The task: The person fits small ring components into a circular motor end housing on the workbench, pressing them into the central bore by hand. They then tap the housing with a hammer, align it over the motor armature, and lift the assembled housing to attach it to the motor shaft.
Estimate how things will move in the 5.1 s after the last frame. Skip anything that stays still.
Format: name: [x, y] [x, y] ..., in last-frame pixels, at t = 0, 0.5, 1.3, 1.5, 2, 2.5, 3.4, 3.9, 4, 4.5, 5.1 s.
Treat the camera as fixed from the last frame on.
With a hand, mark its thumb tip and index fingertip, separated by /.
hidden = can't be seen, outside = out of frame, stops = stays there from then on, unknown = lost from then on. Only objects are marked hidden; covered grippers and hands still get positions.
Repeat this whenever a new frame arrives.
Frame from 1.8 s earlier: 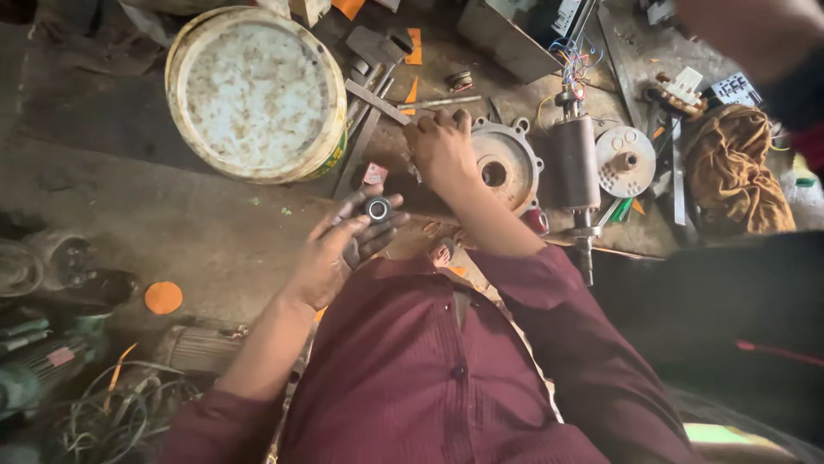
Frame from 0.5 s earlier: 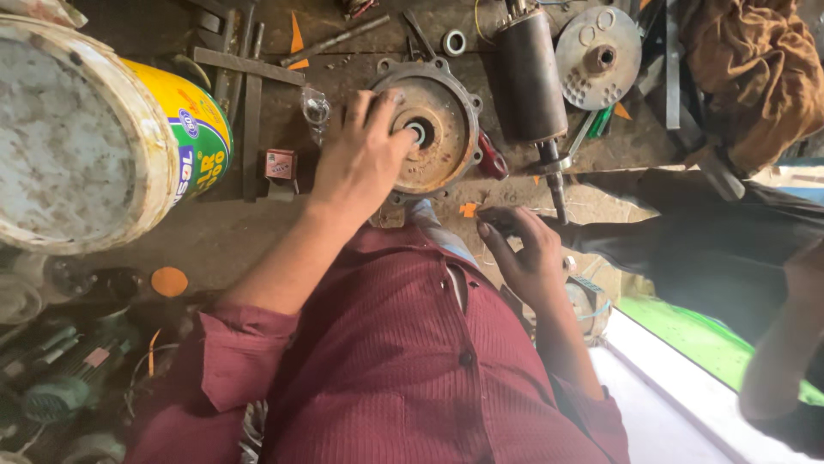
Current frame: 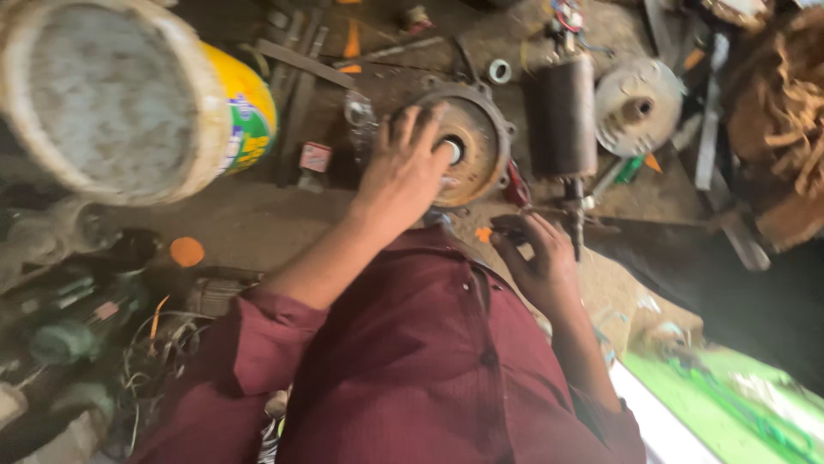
black and white seal ring: [449, 151] [335, 95] [339, 83] stops
white-faced seal ring: hidden hidden hidden hidden hidden hidden [382, 219] [445, 149] [444, 150] [445, 153] [233, 155]
left hand: [449, 177]/[440, 156] [340, 114]/[322, 88] [218, 193]/[210, 191] [148, 193]/[138, 192] outside outside [328, 233]/[337, 187] [341, 226]/[336, 197] [336, 224]/[330, 198] [335, 206]/[329, 181] [45, 167]/[66, 117]
right hand: [494, 238]/[498, 224] [491, 233]/[494, 216] [489, 220]/[496, 202] [476, 216]/[482, 196] [471, 218]/[479, 194] [352, 216]/[363, 203] [373, 241]/[383, 222] [449, 164]/[449, 150] [449, 167]/[449, 153] [446, 161]/[450, 153] [248, 186]/[238, 145]

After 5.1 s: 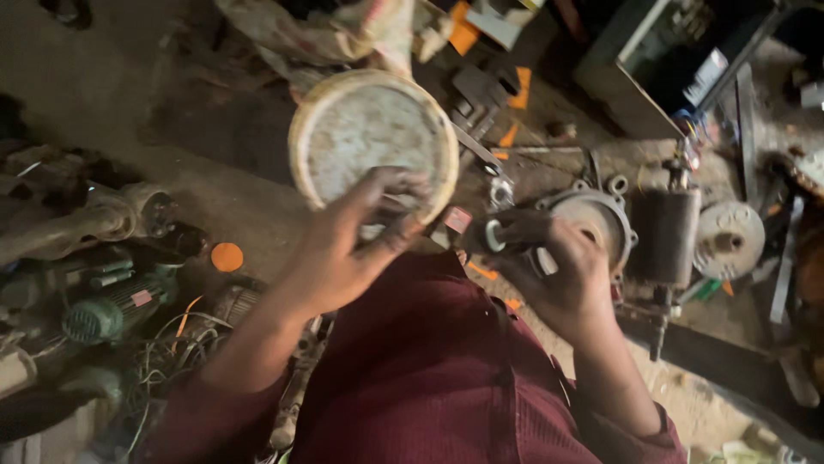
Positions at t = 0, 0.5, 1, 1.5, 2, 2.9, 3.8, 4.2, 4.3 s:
white-faced seal ring: [494, 235] outside hidden hidden hidden hidden hidden hidden hidden
pink ring: outside outside outside outside outside [594, 249] [590, 250] hidden hidden
left hand: [417, 226]/[419, 190] outside outside outside [345, 20]/outside [551, 268]/[545, 254] [561, 264]/[555, 250] [527, 243]/[537, 216] [479, 241]/[496, 227]
right hand: [494, 258]/[508, 230] [489, 226]/[492, 203] [501, 248]/[509, 229] [489, 243]/[498, 225] [498, 255]/[509, 237] [587, 266]/[596, 254] [580, 262]/[587, 252] [542, 281]/[560, 248] [532, 279]/[547, 235]

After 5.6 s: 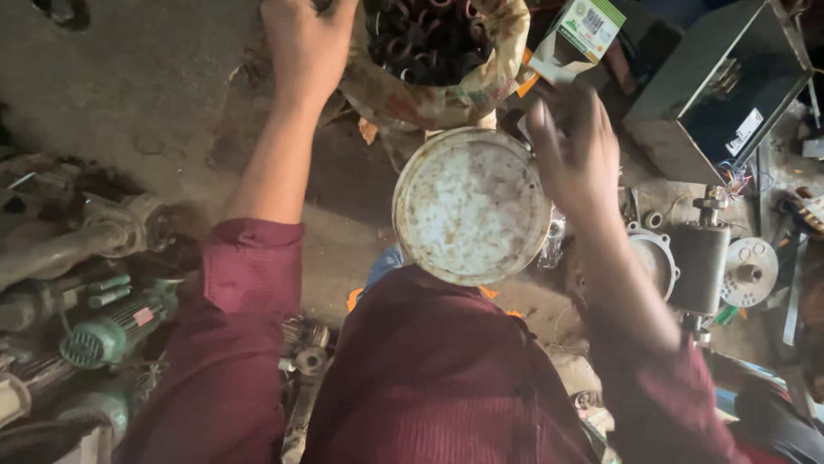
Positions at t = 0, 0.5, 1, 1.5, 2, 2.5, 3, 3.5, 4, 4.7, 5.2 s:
sack of rings: hidden [351, 78] [307, 141] [282, 131] [282, 145] stops
right hand: [533, 116]/[557, 94] [514, 45]/[503, 38] [381, 146]/[402, 130] [316, 277]/[296, 242] [314, 244]/[319, 220] [316, 241]/[333, 208] [297, 245]/[317, 221] [286, 246]/[307, 217] [282, 224]/[308, 194] [286, 234]/[307, 199] [289, 236]/[308, 199]

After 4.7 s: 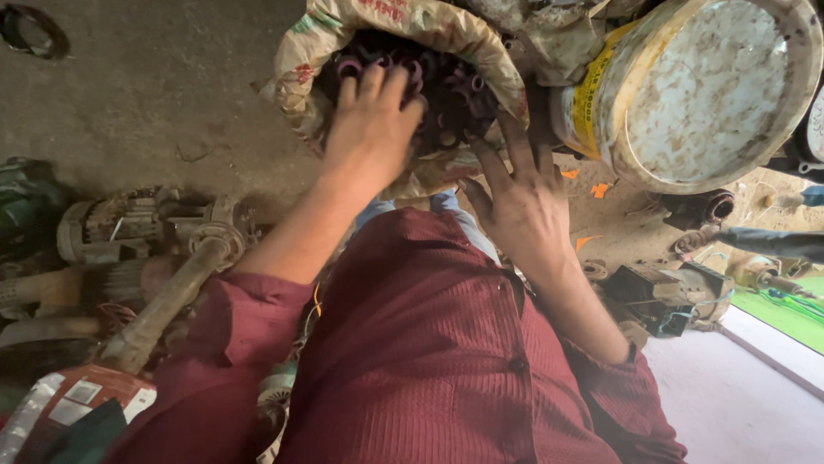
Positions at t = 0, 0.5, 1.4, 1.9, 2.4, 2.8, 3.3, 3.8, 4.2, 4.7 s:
dark-rimmed seal ring: hidden hidden [473, 167] [548, 189] outside [814, 103] [822, 104] outside outside outside
left hand: [402, 129]/[415, 103] [428, 122]/[439, 89] [466, 167]/[466, 154] [519, 192]/[518, 177] [543, 176]/[525, 165] [577, 240]/[549, 227] [631, 236]/[610, 231] [765, 229]/[762, 220] outside outside
right hand: [463, 187]/[476, 140] [465, 188]/[475, 141] [482, 177]/[479, 172] [548, 229]/[560, 193] outside [805, 112]/[816, 98] [811, 113]/outside outside outside outside

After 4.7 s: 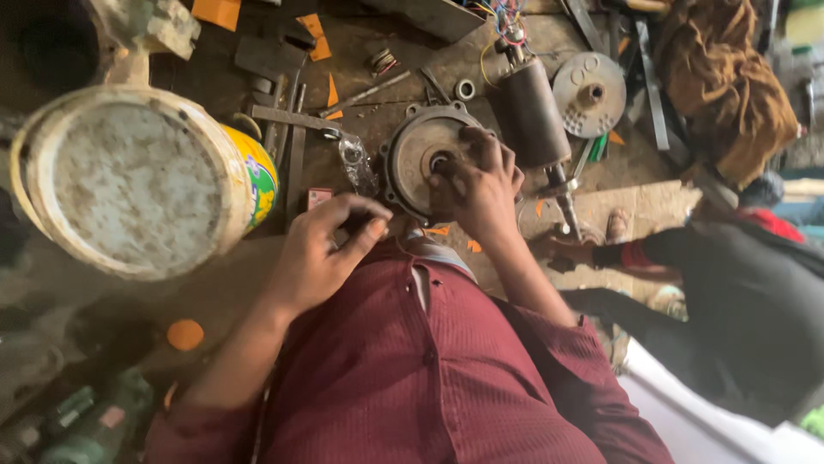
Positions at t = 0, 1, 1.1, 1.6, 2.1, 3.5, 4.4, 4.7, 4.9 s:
dark-rimmed seal ring: [439, 164] [513, 175] [497, 183] [503, 181] [473, 182] [517, 162] hidden hidden hidden
left hand: [380, 227]/[379, 217] [515, 202]/[507, 171] [498, 195]/[486, 182] [493, 202]/[485, 194] [471, 199]/[458, 201] [444, 158]/[432, 152] [434, 179]/[429, 157] [432, 183]/[428, 162] [432, 183]/[432, 154]
right hand: [435, 182]/[440, 168] [520, 182]/[505, 183] [512, 186]/[498, 189] [501, 204]/[507, 188] [474, 207]/[477, 189] [527, 171]/[522, 171] [478, 211]/[462, 202] [471, 205]/[449, 199] [471, 210]/[443, 195]

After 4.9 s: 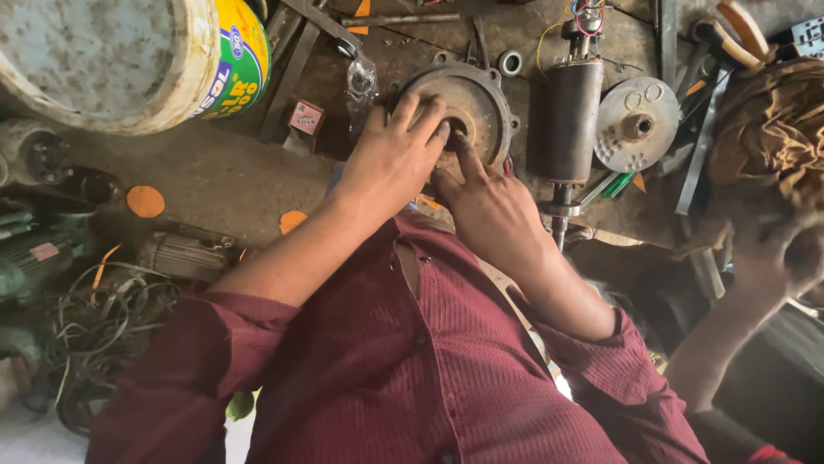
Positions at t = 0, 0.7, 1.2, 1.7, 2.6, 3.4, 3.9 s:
dark-rimmed seal ring: hidden hidden hidden hidden hidden [494, 180] [450, 133]
left hand: [429, 151]/[441, 121] [420, 161]/[435, 133] [424, 154]/[424, 138] [425, 160]/[436, 123] [422, 154]/[424, 143] [416, 142]/[427, 137] [406, 125]/[411, 106]
right hand: [456, 197]/[434, 169] [449, 197]/[434, 179] [462, 193]/[448, 172] [425, 212]/[443, 161] [460, 191]/[461, 178] [498, 189]/[496, 188] [453, 153]/[460, 140]

